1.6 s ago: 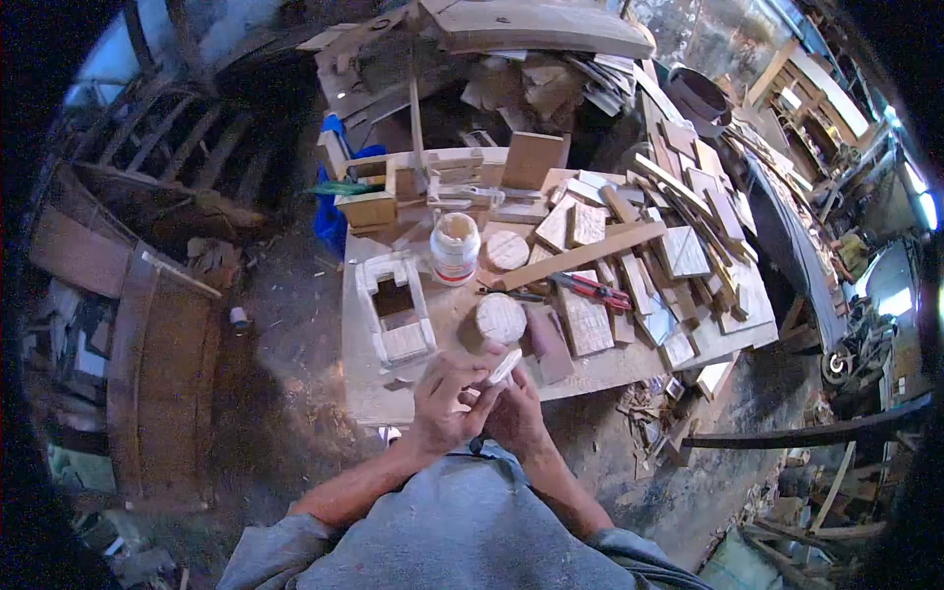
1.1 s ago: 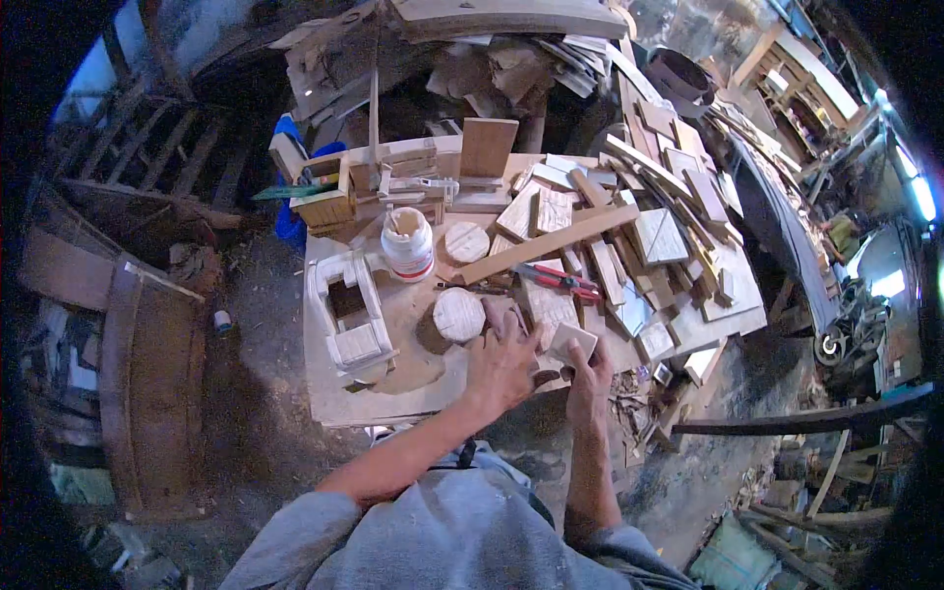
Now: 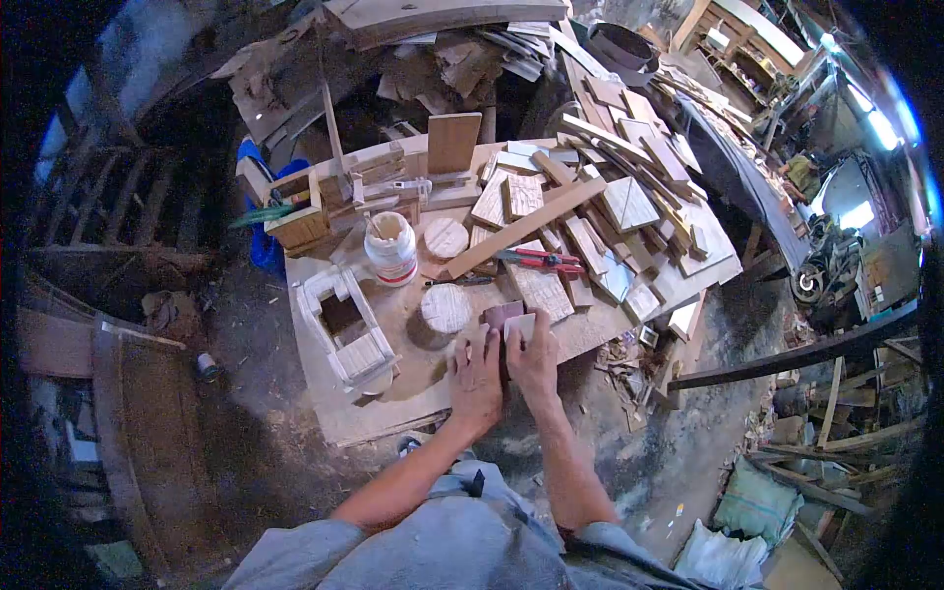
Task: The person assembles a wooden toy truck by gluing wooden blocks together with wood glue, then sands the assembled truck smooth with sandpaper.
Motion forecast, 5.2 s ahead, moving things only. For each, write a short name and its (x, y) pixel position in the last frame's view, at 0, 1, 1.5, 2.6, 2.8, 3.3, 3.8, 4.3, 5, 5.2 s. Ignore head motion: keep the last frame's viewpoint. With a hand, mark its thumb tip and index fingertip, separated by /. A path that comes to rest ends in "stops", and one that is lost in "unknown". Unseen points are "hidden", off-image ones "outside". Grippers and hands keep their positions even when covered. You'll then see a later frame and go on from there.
small flat wooden block: (519, 329) (527, 342) (508, 289) (527, 332) (510, 287) (510, 287) (508, 292) (508, 289) (523, 333) (515, 299)
right hand: (516, 328)/(531, 310) (508, 333)/(527, 312) (506, 305)/(522, 283) (506, 319)/(520, 302) (505, 302)/(517, 282) (500, 305)/(515, 287) (498, 314)/(509, 294) (499, 312)/(514, 290) (505, 333)/(516, 313) (506, 318)/(517, 295)

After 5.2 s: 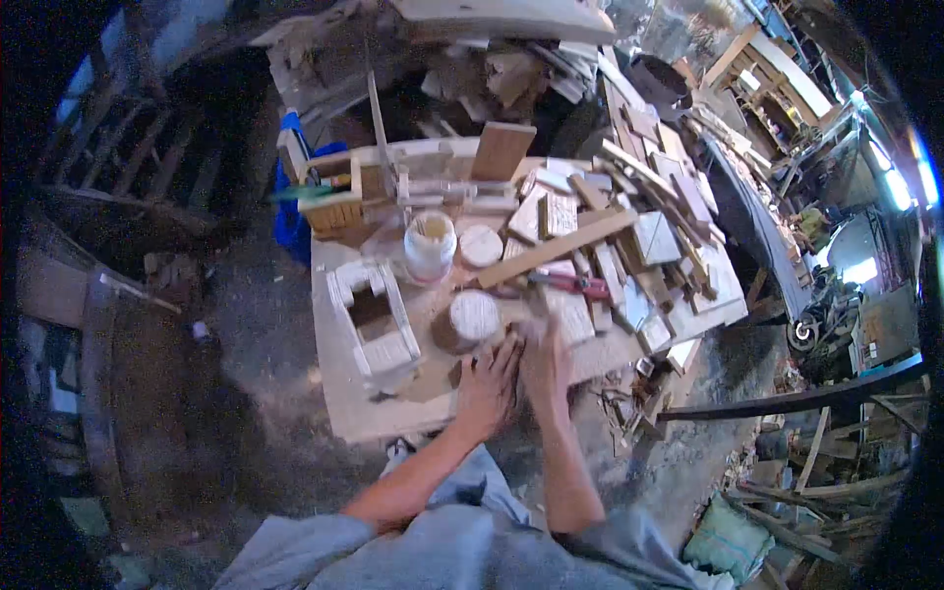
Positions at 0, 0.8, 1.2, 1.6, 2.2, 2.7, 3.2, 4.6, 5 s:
small flat wooden block: (544, 316) (568, 336) (555, 365) (541, 326) (548, 350) (550, 342) (547, 326) (545, 350) (544, 360)
right hand: (533, 333)/(547, 312) (558, 334)/(565, 329) (534, 343)/(547, 344) (532, 325)/(544, 325) (532, 329)/(545, 324) (535, 339)/(542, 328) (533, 332)/(544, 329) (532, 322)/(543, 321) (530, 337)/(542, 335)

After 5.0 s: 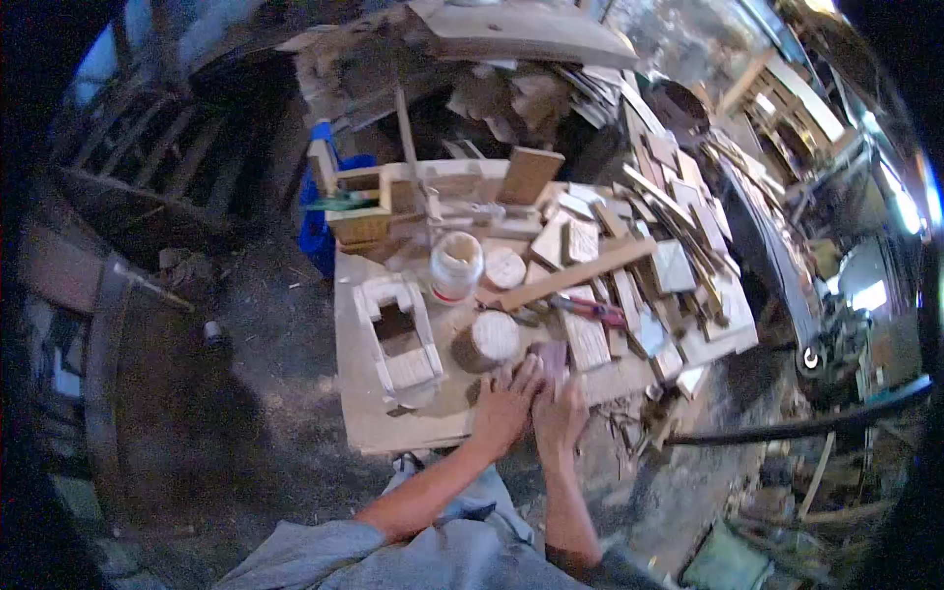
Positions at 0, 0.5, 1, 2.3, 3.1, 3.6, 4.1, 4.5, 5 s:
small flat wooden block: (562, 383) (588, 407) (520, 421) (514, 368) (404, 347) (391, 330) stops
left hand: (526, 400)/(534, 366) (534, 402)/(535, 366) (495, 405)/(493, 397) (437, 386)/(433, 361) (359, 331)/(355, 311) (373, 348)/(367, 319) (380, 360)/(371, 319) stops
right hand: (549, 360)/(561, 358) (595, 403)/(592, 399) (533, 401)/(518, 411) (526, 376)/(523, 352) (397, 377)/(424, 336) (385, 362)/(418, 325) (406, 359)/(419, 314) (403, 350)/(390, 314) (409, 339)/(396, 314)

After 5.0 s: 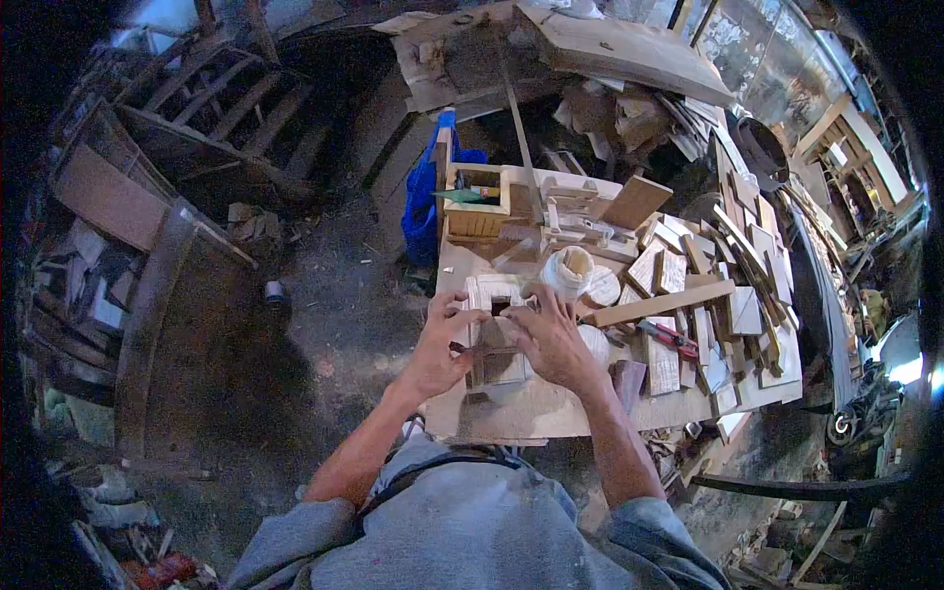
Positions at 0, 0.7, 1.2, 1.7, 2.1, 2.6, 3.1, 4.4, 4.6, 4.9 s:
left hand: (480, 353)/(487, 318) (479, 372)/(489, 316) (485, 370)/(490, 314) (479, 365)/(490, 317) (481, 357)/(484, 310) (481, 335)/(466, 291) (485, 344)/(475, 295) (492, 350)/(478, 296) (490, 340)/(480, 298) (487, 333)/(483, 295)
right hand: (519, 340)/(511, 314) (508, 336)/(505, 323) (511, 336)/(507, 323) (510, 334)/(506, 320) (512, 332)/(507, 316) (525, 334)/(534, 301) (510, 349)/(521, 309) (527, 348)/(539, 306) (530, 335)/(529, 315) (524, 326)/(523, 313)

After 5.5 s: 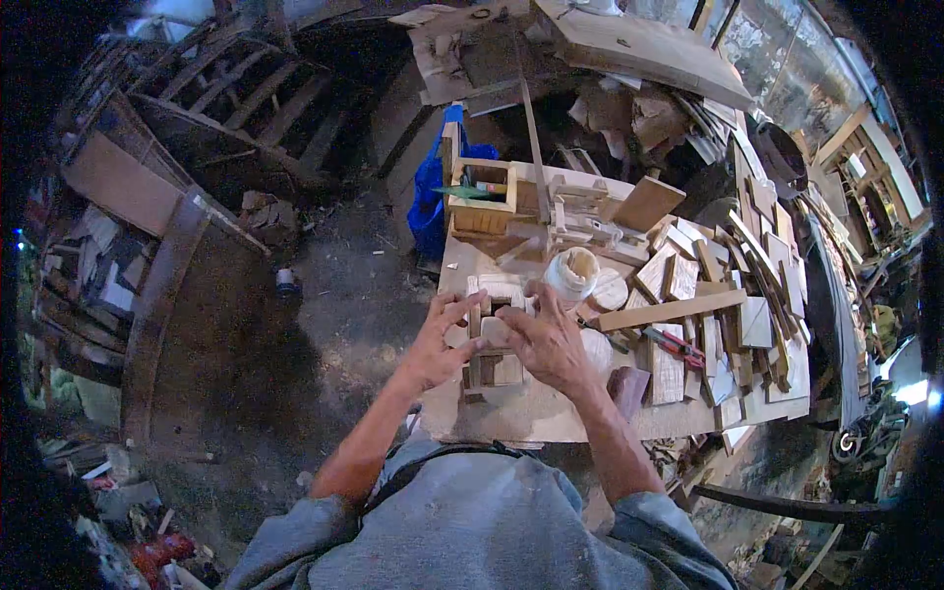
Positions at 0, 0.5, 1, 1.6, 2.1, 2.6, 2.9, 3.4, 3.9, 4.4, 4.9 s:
left hand: (481, 345)/(482, 296) (479, 340)/(482, 295) (477, 335)/(483, 295) (476, 335)/(481, 294) (478, 337)/(483, 299) (481, 334)/(483, 300) (483, 333)/(482, 301) (484, 325)/(484, 296) (481, 324)/(485, 300) (483, 330)/(479, 295) (482, 341)/(469, 298)
right hand: (506, 340)/(505, 315) (499, 336)/(502, 320) (499, 341)/(502, 321) (497, 342)/(498, 324) (498, 342)/(499, 323) (500, 339)/(499, 321) (510, 328)/(507, 310) (524, 332)/(527, 308) (512, 330)/(518, 318) (503, 332)/(514, 315) (499, 334)/(505, 317)

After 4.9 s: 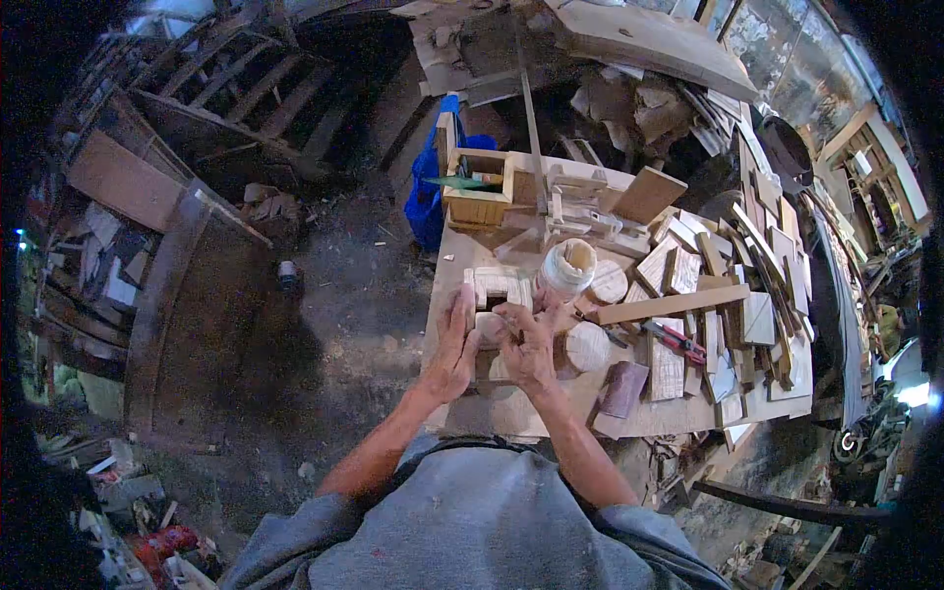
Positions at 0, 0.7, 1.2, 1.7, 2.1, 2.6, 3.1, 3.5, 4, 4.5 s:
small flat wooden block: (491, 327) (498, 327) (499, 327) (497, 327) (498, 325) (498, 325) (498, 323) (469, 334) (450, 335) (484, 347)
wooden toy truck body: (494, 327) (496, 326) (496, 327) (495, 327) (497, 326) (497, 326) (496, 323) (482, 318) (491, 317) (522, 331)
left hand: (476, 333)/(464, 290) (476, 318)/(473, 292) (476, 319)/(477, 291) (478, 324)/(477, 293) (476, 340)/(458, 292) (476, 345)/(460, 309) (477, 335)/(462, 310) (462, 340)/(457, 317) (474, 346)/(455, 305) (510, 370)/(469, 297)
right hand: (493, 327)/(499, 310) (522, 322)/(533, 303) (519, 322)/(533, 302) (514, 324)/(532, 301) (524, 337)/(540, 312) (537, 316)/(541, 298) (524, 335)/(525, 316) (496, 361)/(521, 322) (489, 378)/(501, 349) (521, 369)/(518, 355)

